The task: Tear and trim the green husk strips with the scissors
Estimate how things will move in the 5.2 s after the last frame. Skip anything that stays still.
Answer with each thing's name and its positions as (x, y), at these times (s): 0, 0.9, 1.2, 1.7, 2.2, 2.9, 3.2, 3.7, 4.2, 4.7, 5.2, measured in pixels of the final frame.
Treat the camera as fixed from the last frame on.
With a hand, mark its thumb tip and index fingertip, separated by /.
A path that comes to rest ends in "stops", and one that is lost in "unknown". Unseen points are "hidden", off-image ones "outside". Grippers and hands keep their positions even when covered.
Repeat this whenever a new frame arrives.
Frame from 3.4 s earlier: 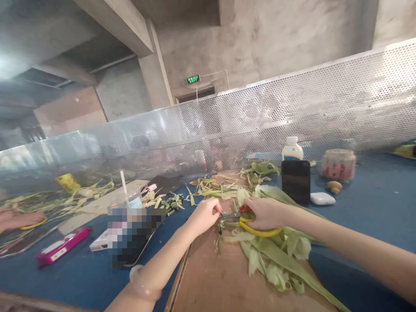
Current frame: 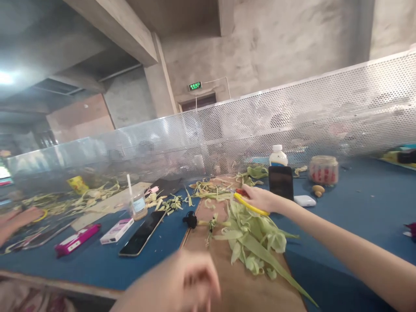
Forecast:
yellow and red handled scissors: (240, 198) (248, 204) (244, 196) (241, 208) (240, 215) (240, 220) (241, 220) (240, 221) (238, 223) stops
knotted green husk strip piece: (211, 225) (209, 226) (205, 207) (207, 211) (204, 213) (209, 219) (211, 222) (211, 222) (209, 223) stops
left hand: (200, 275)/(200, 276) (219, 216)/(213, 219) (210, 198)/(213, 201) (205, 201)/(207, 199) (203, 201)/(205, 199) (209, 203)/(211, 203) (212, 206)/(214, 206) (213, 206)/(215, 205) (214, 208)/(216, 207) stops
right hand: (238, 198)/(244, 197) (249, 208)/(256, 204) (242, 202)/(250, 195) (238, 213)/(244, 214) (239, 220)/(245, 220) (237, 227)/(243, 225) (239, 226)/(243, 224) (236, 227)/(243, 224) (235, 225)/(246, 224) (234, 224)/(245, 225) (235, 234)/(245, 225)

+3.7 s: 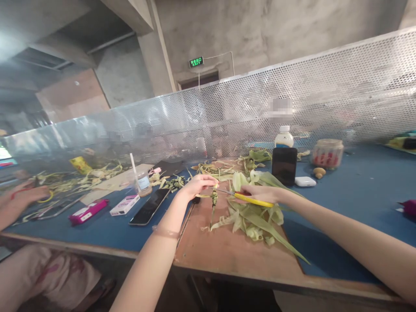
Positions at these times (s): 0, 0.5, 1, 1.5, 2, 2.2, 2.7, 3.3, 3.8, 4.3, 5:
yellow and red handled scissors: (242, 197) (240, 199) (240, 199) (239, 200) (238, 201) (238, 203) (237, 204) (237, 206) (238, 205) (239, 194) (243, 184)
knotted green husk strip piece: (214, 198) (212, 199) (211, 200) (211, 200) (212, 202) (211, 204) (210, 208) (210, 208) (210, 208) (210, 207) (213, 176)
right hand: (238, 202)/(245, 200) (238, 201)/(247, 200) (237, 199)/(246, 201) (237, 208)/(246, 201) (239, 202)/(245, 203) (239, 203)/(244, 204) (236, 206)/(245, 204) (238, 207)/(244, 204) (238, 208)/(244, 203) (237, 196)/(245, 198) (239, 189)/(245, 182)

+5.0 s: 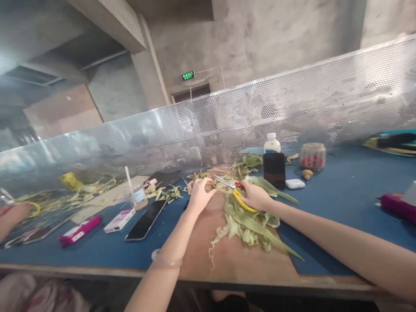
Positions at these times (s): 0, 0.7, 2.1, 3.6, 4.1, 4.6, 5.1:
knotted green husk strip piece: (208, 185) (207, 184) (206, 184) (203, 180) (204, 181) (204, 180) (204, 176)
left hand: (217, 190)/(214, 184) (216, 188)/(212, 183) (216, 189)/(212, 184) (213, 183)/(193, 171) (213, 186)/(212, 180) (212, 185)/(210, 179) (205, 179)/(203, 175)

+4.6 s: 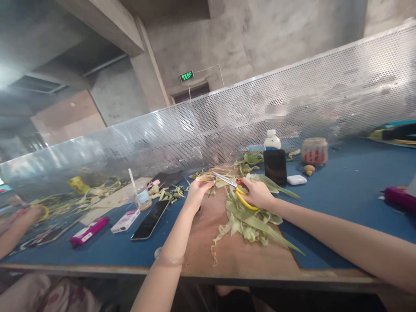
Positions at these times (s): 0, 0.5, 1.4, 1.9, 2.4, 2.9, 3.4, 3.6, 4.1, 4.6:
left hand: (213, 183)/(211, 177) (206, 178)/(205, 174) (211, 181)/(208, 175) stops
right hand: (237, 192)/(240, 186) (240, 189)/(242, 181) (235, 194)/(241, 190) (236, 193)/(242, 192) stops

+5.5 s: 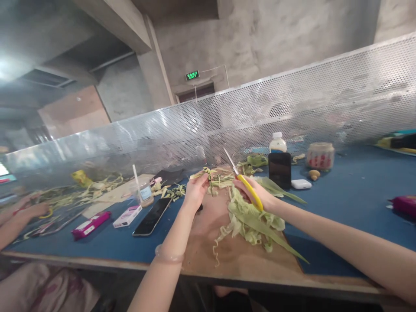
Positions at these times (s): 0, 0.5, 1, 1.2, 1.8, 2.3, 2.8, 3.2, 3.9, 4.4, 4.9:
yellow and red handled scissors: (242, 179) (233, 195) (233, 195) (233, 196) (233, 197) (232, 198) (232, 200) (232, 199) (233, 199) (240, 182) (245, 188)
knotted green husk strip piece: (207, 173) (207, 174) (208, 174) (207, 174) (205, 173) (206, 173) (206, 174) (206, 174) (204, 175) (203, 175) (195, 172)
left hand: (207, 176)/(206, 172) (208, 178)/(206, 172) (209, 178)/(208, 173) (208, 178)/(208, 173) (207, 177)/(206, 175) (207, 177)/(205, 177) (206, 178)/(205, 177) (207, 179)/(206, 177) (207, 180)/(205, 175) (202, 178)/(201, 174) (194, 172)/(195, 173)
right hand: (234, 185)/(239, 188) (228, 201)/(230, 203) (229, 202)/(231, 202) (228, 201)/(230, 204) (230, 201)/(234, 207) (228, 201)/(232, 208) (228, 203)/(233, 209) (227, 204)/(230, 208) (228, 204)/(233, 210) (234, 186)/(238, 192) (246, 195)/(251, 190)

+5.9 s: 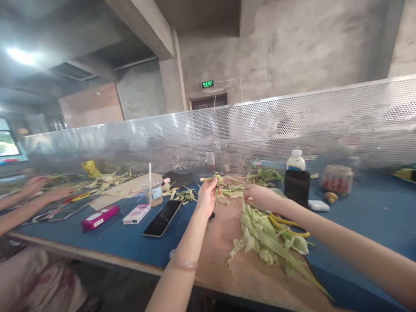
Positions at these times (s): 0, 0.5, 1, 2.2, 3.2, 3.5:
yellow and red handled scissors: (278, 222) (278, 222) (278, 222) (278, 222) (280, 203) (279, 187)
knotted green husk strip piece: (216, 179) (207, 180) (215, 180) stops
left hand: (217, 180)/(216, 180) (204, 180)/(205, 179) (215, 180)/(215, 180) (214, 181)/(215, 175) (217, 184)/(214, 182) (215, 184)/(212, 180)

